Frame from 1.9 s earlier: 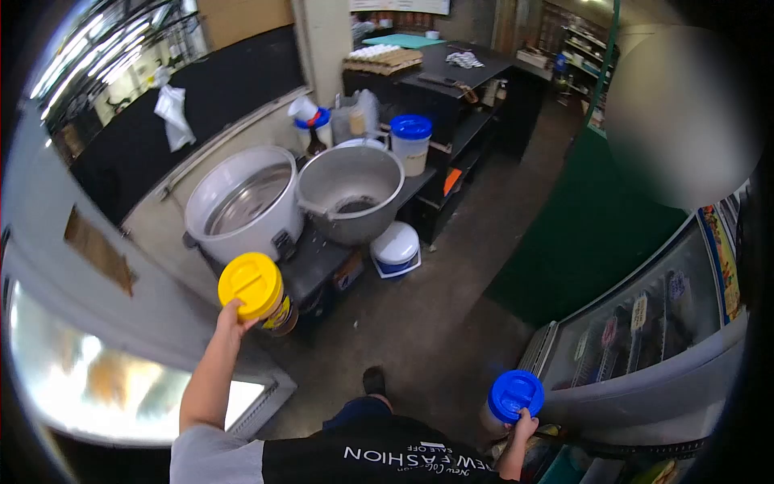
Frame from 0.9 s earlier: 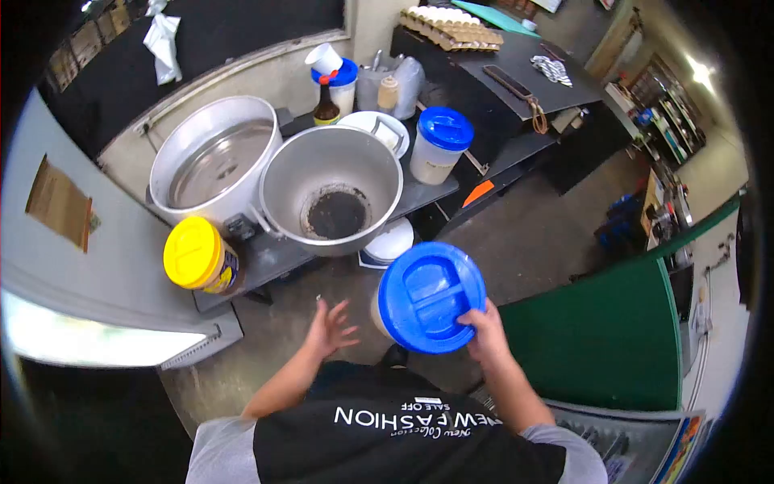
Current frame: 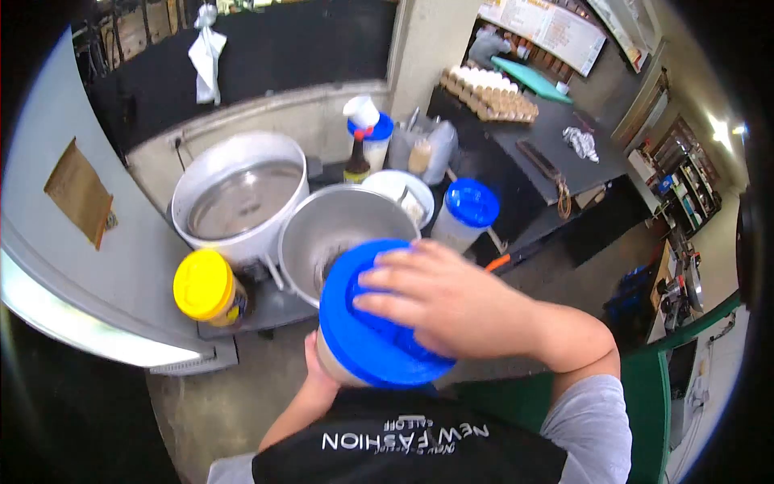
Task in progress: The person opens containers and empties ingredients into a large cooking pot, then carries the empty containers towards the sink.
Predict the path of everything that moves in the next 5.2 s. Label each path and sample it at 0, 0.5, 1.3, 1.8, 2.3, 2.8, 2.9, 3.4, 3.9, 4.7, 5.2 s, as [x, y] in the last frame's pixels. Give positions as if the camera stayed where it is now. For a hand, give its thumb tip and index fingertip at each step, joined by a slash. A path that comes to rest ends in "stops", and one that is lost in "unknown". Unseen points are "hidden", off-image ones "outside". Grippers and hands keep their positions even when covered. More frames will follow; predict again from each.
translucent plastic container: [335, 357] [380, 345] [385, 322] [368, 281] [337, 258] stops
blue plastic lid: [387, 315] [391, 261] [473, 200] stops
left hand: [312, 328]/[338, 305] [344, 304]/[370, 279] [345, 364]/[350, 336] [304, 359]/[320, 330] [328, 271]/[300, 278] [339, 258]/[309, 241] [339, 253]/[309, 234] [293, 230]/[294, 228] [283, 255]/[279, 237] [275, 269]/[280, 235] [300, 246]/[291, 237]
right hand: [417, 324]/[368, 300] [481, 263]/[476, 253] [471, 203]/[463, 188] [391, 242]/[395, 233] [363, 216]/[358, 227] [357, 245]/[344, 253] [359, 245]/[345, 252] [360, 181]/[363, 160] [315, 156]/[323, 120] [312, 171]/[315, 134] [363, 224]/[357, 230]

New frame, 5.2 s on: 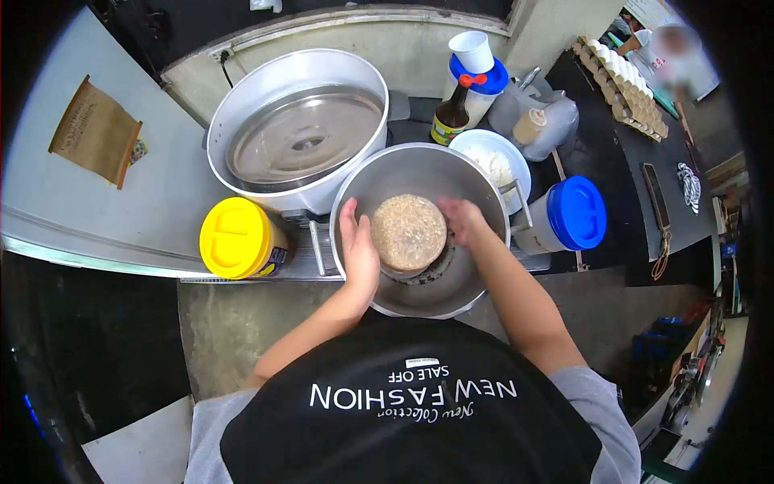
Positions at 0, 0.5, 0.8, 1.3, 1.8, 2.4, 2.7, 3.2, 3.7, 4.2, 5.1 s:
translucent plastic container: [409, 236] [412, 238] [417, 246] [421, 248] [423, 238] [423, 235] [428, 215] [425, 216] [437, 235] [454, 200] [459, 201]
left hand: [362, 222]/[352, 202] [377, 210]/[396, 206] [382, 218]/[401, 215] [386, 218]/[405, 217] [385, 225]/[398, 217] [391, 214]/[419, 229] [388, 203]/[396, 227] [390, 199]/[415, 202] [397, 210]/[427, 212] [404, 164]/[440, 171] [417, 260]/[396, 170]
right hand: [447, 196]/[437, 198] [432, 206]/[408, 211] [445, 217]/[420, 226] [451, 218]/[429, 219] [447, 225]/[449, 212] [456, 197]/[454, 204] [438, 175]/[438, 170] [453, 183]/[433, 189] [480, 201]/[458, 200] [512, 164]/[481, 161] [510, 271]/[520, 191]

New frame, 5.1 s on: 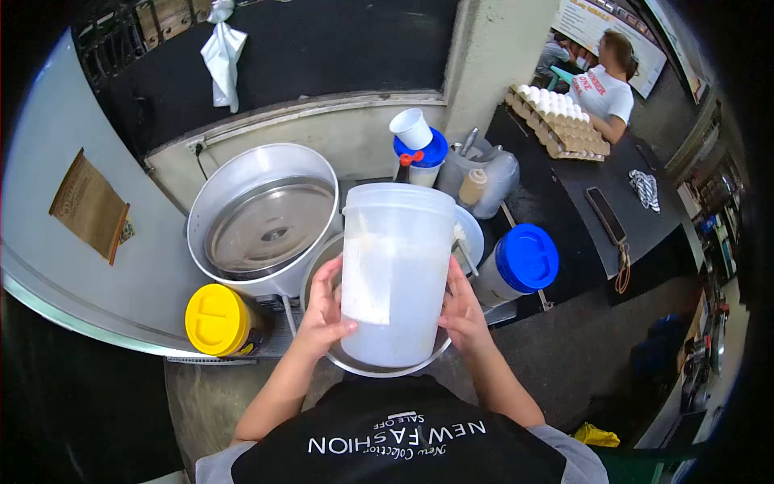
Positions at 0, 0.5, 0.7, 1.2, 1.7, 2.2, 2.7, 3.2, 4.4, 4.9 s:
translucent plastic container: [395, 275] [512, 299] [554, 335] [633, 362] [683, 269] [656, 214] [664, 221] stops
plastic mayonnaise jar: [247, 330] [247, 330] [247, 330] [247, 330] [247, 330] [247, 330] [247, 330] [247, 330] [217, 338] [227, 337]
left hand: [357, 328]/[336, 257] [458, 371]/[470, 307] [496, 366]/[534, 326] [547, 340]/[560, 316] [462, 372]/[462, 365] [431, 411]/[427, 402] [330, 407]/[319, 402] [205, 333]/[204, 315] [199, 337]/[194, 338] [174, 328]/[196, 318]
right hand: [440, 326]/[448, 255] [619, 313]/[574, 281] [635, 337]/[605, 317] [679, 360]/[668, 355] [717, 277]/[707, 278] [692, 213]/[683, 209] [704, 259]/[707, 258] [537, 301]/[545, 289] [206, 348]/[205, 337] [202, 323]/[204, 308]

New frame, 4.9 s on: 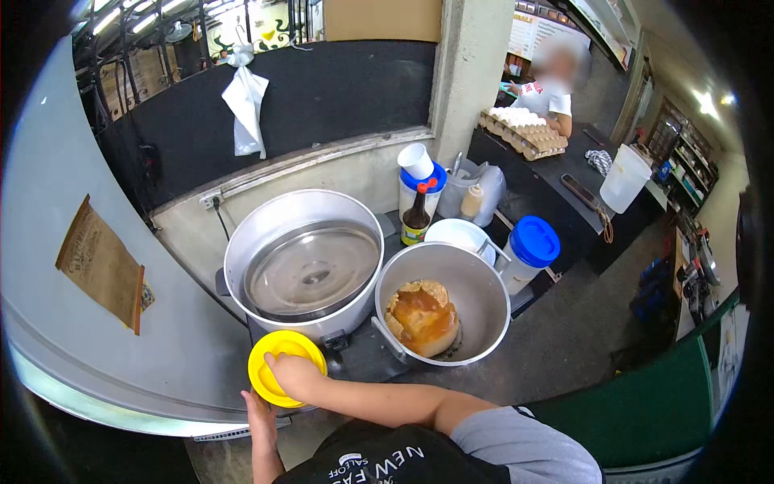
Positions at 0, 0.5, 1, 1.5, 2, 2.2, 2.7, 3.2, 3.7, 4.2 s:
plastic mayonnaise jar: [290, 390] [282, 377] [277, 378] [271, 380] [284, 376] [289, 374] [304, 370] [301, 381] [298, 388] [478, 306]
yellow plastic lid: [287, 368] [345, 327] [551, 281] [539, 234] stops
left hand: [240, 391]/[256, 377] [256, 392]/[261, 382] [253, 396]/[242, 391] [241, 400]/[239, 394] [258, 390]/[257, 381] [262, 390]/[262, 377] [288, 401]/[282, 387] [302, 409]/[289, 374] [318, 441]/[279, 386] [452, 307]/[465, 289]
right hand: [279, 375]/[275, 358] [367, 331]/[341, 311] [556, 278]/[554, 263] [541, 231]/[538, 223] [531, 255]/[529, 244] [500, 281]/[497, 274] [353, 399]/[343, 375] [325, 401]/[308, 353] [357, 428]/[340, 362] [517, 292]/[517, 264]

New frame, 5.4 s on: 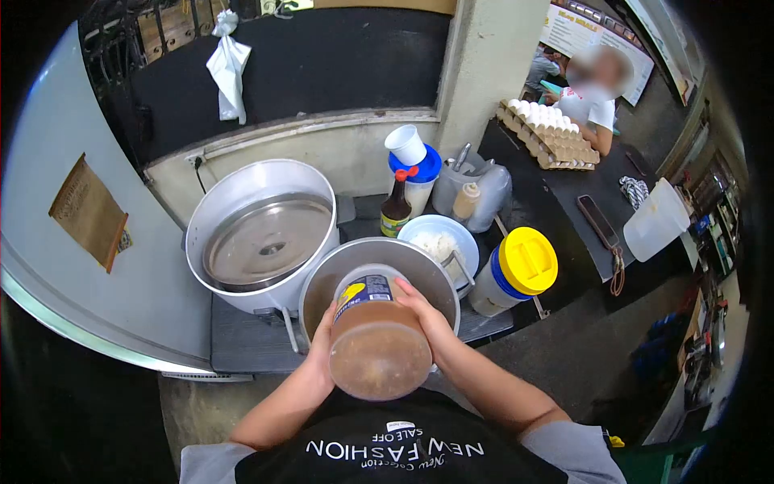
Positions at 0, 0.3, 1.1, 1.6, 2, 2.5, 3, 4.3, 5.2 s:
plastic mayonnaise jar: [377, 334] [379, 330] [378, 316] [372, 314] [380, 316] [377, 317] [379, 323] [427, 308] [408, 324]
left hand: [332, 299]/[367, 305] [340, 293]/[368, 301] [330, 294]/[365, 294] [320, 305]/[361, 293] [329, 306]/[366, 300] [326, 310]/[365, 304] [333, 303]/[345, 284] [346, 242]/[348, 236] [330, 286]/[348, 290]
right hand: [401, 299]/[392, 282] [403, 298]/[399, 281] [392, 321]/[403, 278] [491, 221]/[517, 171] [476, 185]/[490, 140] [548, 196]/[552, 155] [439, 284]/[441, 264] [468, 298]/[429, 289] [448, 306]/[426, 301]

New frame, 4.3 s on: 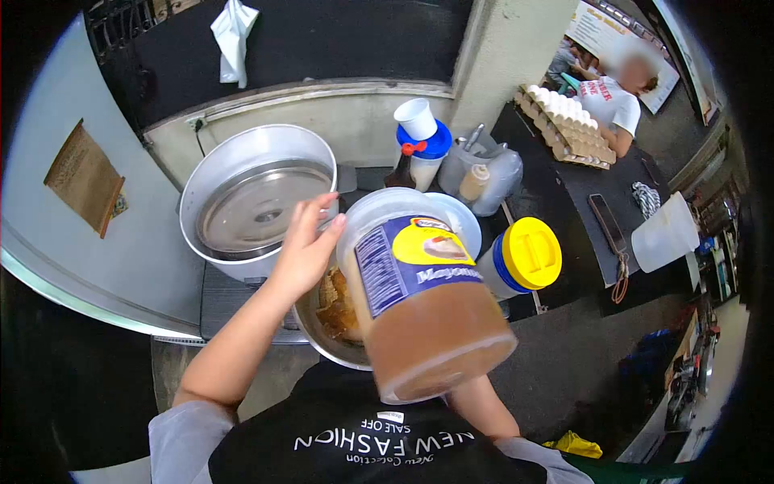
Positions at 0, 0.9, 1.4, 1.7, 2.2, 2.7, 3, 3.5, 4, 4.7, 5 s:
plastic mayonnaise jar: [421, 294] [400, 308] [375, 290] [374, 288] [387, 290] [389, 278] [394, 289] [392, 297] [387, 292] [375, 305] [383, 310]
left hand: [339, 216]/[344, 209] [322, 260]/[341, 265] [341, 242]/[358, 245] [356, 247]/[375, 248] [362, 255]/[384, 251] [332, 268]/[350, 265] [334, 269]/[354, 270] [336, 274]/[357, 275] [341, 269]/[360, 269] stops
right hand: [466, 289]/[426, 274] [444, 293]/[421, 285] [455, 249]/[437, 220] [442, 232]/[436, 204] [437, 227]/[423, 232] [418, 273]/[402, 267] [414, 278]/[398, 269] [418, 295]/[405, 286] [415, 297]/[401, 290] [409, 300]/[395, 295] unknown

